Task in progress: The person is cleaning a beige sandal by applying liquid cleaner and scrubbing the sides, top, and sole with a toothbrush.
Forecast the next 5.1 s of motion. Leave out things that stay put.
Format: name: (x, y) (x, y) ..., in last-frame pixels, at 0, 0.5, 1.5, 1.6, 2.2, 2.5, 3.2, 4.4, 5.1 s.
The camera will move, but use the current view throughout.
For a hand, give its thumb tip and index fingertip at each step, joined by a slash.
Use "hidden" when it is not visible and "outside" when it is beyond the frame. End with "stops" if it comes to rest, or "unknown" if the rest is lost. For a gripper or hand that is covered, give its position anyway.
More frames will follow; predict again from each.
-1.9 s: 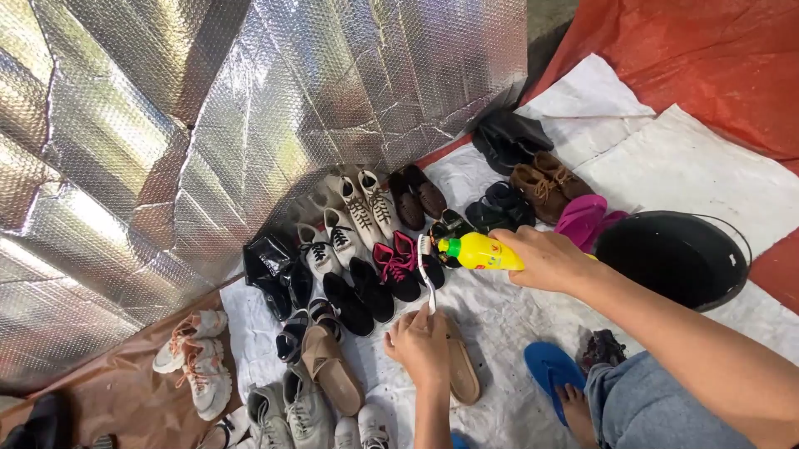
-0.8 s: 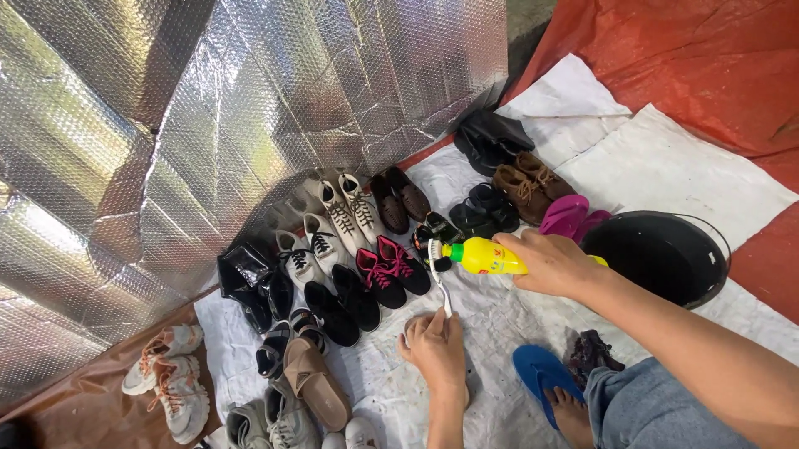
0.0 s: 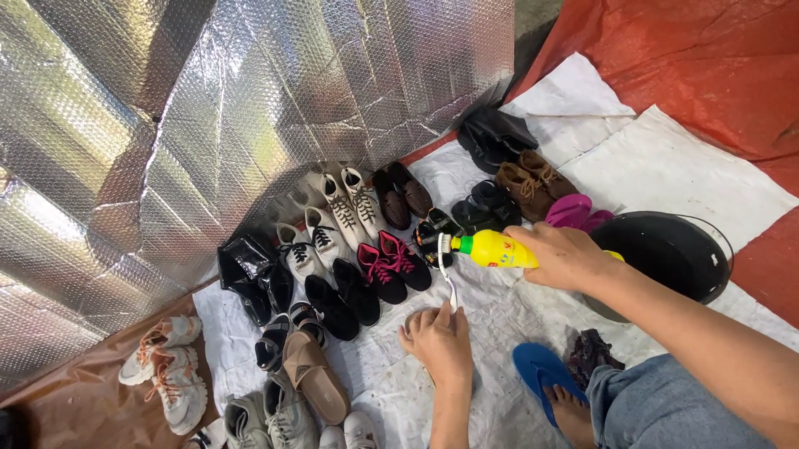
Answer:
yellow cleaner bottle with green cap: (522, 254) (535, 250) (558, 278) (562, 278) (556, 285) stops
white and purple toothbrush: (447, 277) (453, 277) (457, 282) (459, 288) (504, 322) (498, 309) (502, 313) (422, 275) (427, 287)
beige slide sandal with triangle logo: (446, 356) (446, 356) (446, 356) (446, 356) (446, 356) (446, 356) (441, 349) (364, 334) (354, 339)
left hand: (460, 312)/(453, 304) (462, 315)/(456, 303) (476, 302)/(479, 303) (477, 303)/(480, 304) (513, 333)/(523, 334) (466, 337)/(472, 340) (423, 344)/(433, 344) (380, 324)/(363, 307) (357, 327)/(345, 314)
right hand: (533, 273)/(512, 232) (547, 271)/(526, 231) (548, 285)/(551, 282) (555, 287)/(557, 279) (508, 322)/(506, 337) (501, 311)/(498, 320) (505, 312)/(501, 322) (454, 292)/(430, 272) (466, 299)/(435, 283)

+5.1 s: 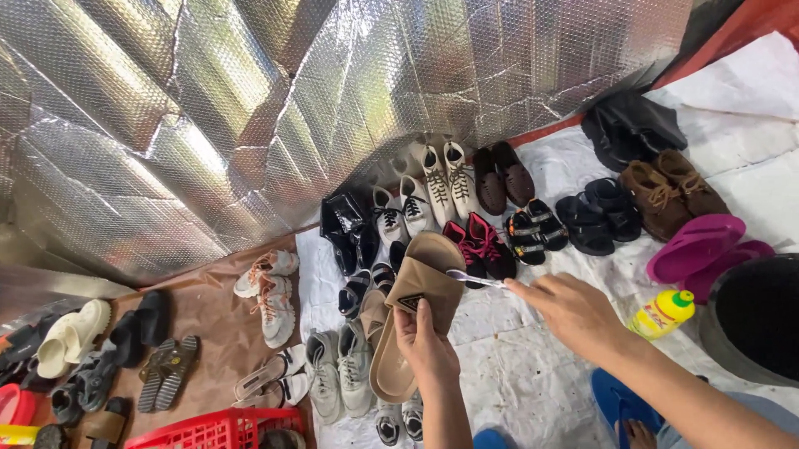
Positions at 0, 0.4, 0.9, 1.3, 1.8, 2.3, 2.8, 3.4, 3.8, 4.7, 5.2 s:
white and purple toothbrush: (499, 284) (511, 264) (516, 261) (518, 282) (522, 251) (520, 250) (512, 248) (542, 270) (513, 291) (533, 259) (508, 264)
beige slide sandal with triangle logo: (416, 314) (449, 315) (447, 312) (450, 310) (460, 311) (471, 308) (482, 305) (470, 298) (462, 289) (453, 290) (498, 296)
left hand: (420, 305)/(412, 289) (450, 310)/(445, 291) (442, 309)/(436, 291) (440, 307)/(432, 291) (459, 307)/(458, 288) (445, 305)/(445, 293) (450, 300)/(454, 289) (432, 297)/(435, 287) (426, 295)/(430, 293) (422, 298)/(449, 273) (472, 302)/(494, 285)
right hand: (540, 307)/(509, 283) (538, 289)/(515, 267) (549, 286)/(528, 259) (560, 304)/(532, 280) (554, 274)/(535, 249) (545, 274)/(527, 248) (544, 274)/(523, 249) (523, 333)/(535, 278) (503, 332)/(519, 283) (564, 296)/(549, 276) (531, 300)/(514, 269)

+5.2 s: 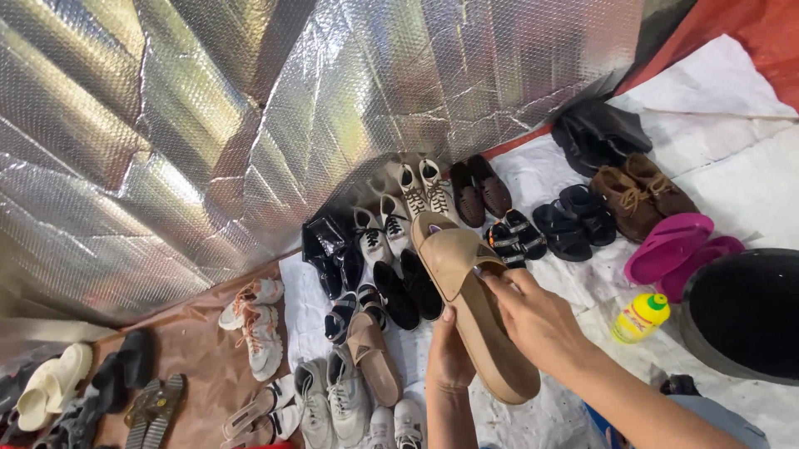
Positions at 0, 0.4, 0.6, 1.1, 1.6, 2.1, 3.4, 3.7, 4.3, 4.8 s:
white and purple toothbrush: (478, 271) (486, 317) (462, 291) (459, 319) (472, 338) (484, 359) (502, 288) (479, 260) (489, 272) (475, 275)
beige slide sandal with triangle logo: (472, 303) (424, 294) (441, 299) (422, 301) (483, 310) (407, 304) (423, 291) (460, 289) (447, 292) (441, 290)
left hand: (448, 310)/(470, 292) (398, 303)/(423, 281) (411, 309)/(432, 293) (395, 314)/(416, 290) (451, 315)/(479, 301) (379, 317)/(409, 277) (413, 304)/(419, 275) (460, 310)/(434, 276) (445, 312)/(427, 280) (442, 312)/(413, 279)
right hand: (503, 304)/(484, 275) (518, 347)/(498, 325) (486, 314)/(470, 293) (495, 339)/(477, 327) (506, 288)/(503, 275) (530, 369)/(511, 358) (550, 298)/(532, 290) (518, 277)/(500, 258) (528, 281)/(507, 264) (518, 291)/(497, 272)

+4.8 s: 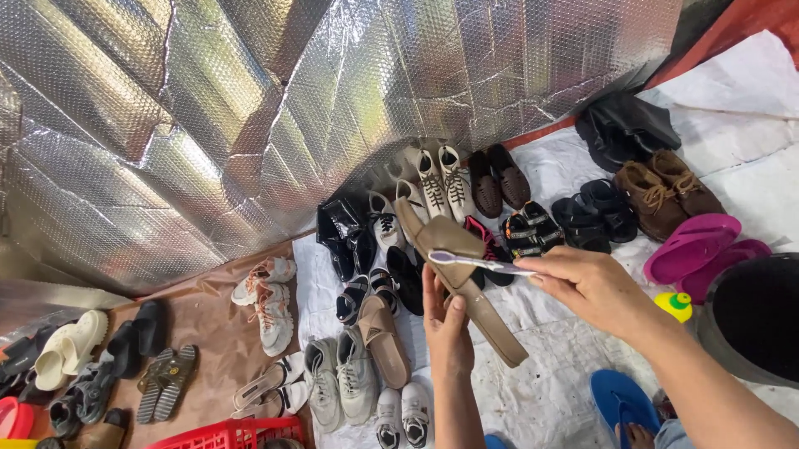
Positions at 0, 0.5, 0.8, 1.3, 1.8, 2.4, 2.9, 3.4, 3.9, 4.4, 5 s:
white and purple toothbrush: (497, 266) (516, 299) (506, 302) (513, 302) (511, 254) (525, 247) (494, 268) (502, 310) (549, 221) (556, 227) (562, 229)
beige slide sandal with triangle logo: (459, 279) (408, 279) (416, 279) (406, 281) (422, 290) (439, 261) (439, 264) (421, 265) (486, 274) (483, 277) (488, 286)
left hand: (459, 301)/(431, 266) (402, 296)/(395, 273) (410, 295)/(410, 272) (386, 301)/(400, 280) (396, 310)/(418, 282) (412, 298)/(430, 270) (435, 292)/(448, 276) (423, 291)/(438, 277) (472, 302)/(495, 292) (478, 313)/(469, 285) (477, 324)/(458, 290)
right hand: (541, 284)/(520, 264) (558, 305)/(536, 293) (546, 307)/(520, 294) (559, 307)/(532, 291) (513, 304)/(509, 293) (500, 308)/(524, 302) (495, 313)/(504, 309) (534, 324)/(513, 306) (569, 249)/(565, 228) (581, 254)/(573, 229) (589, 251)/(581, 230)

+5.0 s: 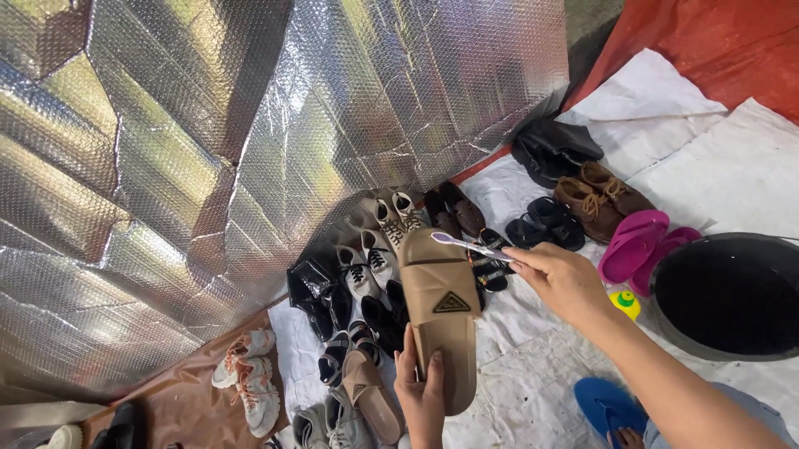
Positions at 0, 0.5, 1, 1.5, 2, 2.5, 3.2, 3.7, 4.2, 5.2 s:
white and purple toothbrush: (491, 252) (465, 314) (458, 285) (446, 337) (470, 341) (453, 315) (482, 325) (484, 276) (467, 311) (458, 282)
beige slide sandal with triangle logo: (441, 318) (407, 307) (427, 300) (399, 307) (384, 318) (407, 313) (387, 317) (429, 291) (428, 298) (415, 301)
left hand: (437, 357)/(414, 328) (411, 339)/(394, 322) (427, 331)/(412, 311) (391, 340)/(390, 321) (375, 352)/(380, 332) (394, 342)/(394, 326) (380, 352)/(386, 331) (422, 329)/(430, 307) (448, 322)/(429, 302) (452, 329)/(427, 308)
right hand: (518, 268)/(507, 251) (498, 323)/(481, 308) (482, 305)/(467, 284) (486, 345)/(458, 335) (512, 337)/(484, 334) (490, 326)/(465, 315) (528, 325)/(502, 317) (481, 333)/(495, 321) (479, 350)/(480, 319) (487, 314)/(478, 299)

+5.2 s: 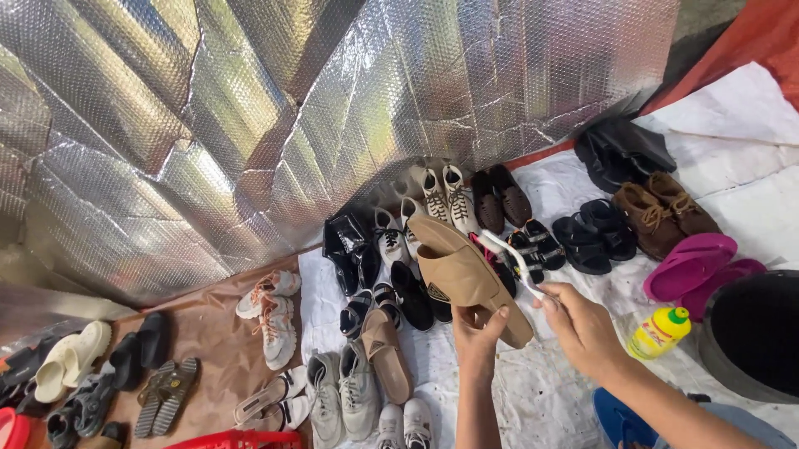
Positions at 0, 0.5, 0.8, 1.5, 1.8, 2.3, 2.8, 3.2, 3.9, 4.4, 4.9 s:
white and purple toothbrush: (522, 268) (497, 268) (527, 311) (498, 306) (527, 361) (524, 354) (505, 349) (494, 343) (528, 268) (589, 235) (530, 272)
beige slide sandal with triangle logo: (468, 278) (462, 279) (438, 292) (451, 292) (438, 290) (436, 297) (436, 305) (430, 312) (448, 301) (507, 267) (479, 322)
left hand: (504, 314)/(478, 287) (499, 315)/(475, 290) (456, 313)/(453, 288) (456, 313)/(454, 289) (435, 308)/(443, 287) (416, 314)/(448, 298) (428, 306)/(455, 302) (415, 307)/(450, 307) (484, 302)/(437, 307) (531, 335)/(468, 290) (446, 334)/(474, 311)
right hand: (548, 306)/(540, 289) (524, 303)/(510, 274) (561, 345)/(545, 314) (534, 340)/(517, 311) (571, 396)/(548, 363) (567, 384)/(543, 355) (545, 386)/(525, 355) (528, 375)/(517, 342) (502, 325)/(518, 302) (551, 288)/(570, 282) (519, 325)/(531, 318)

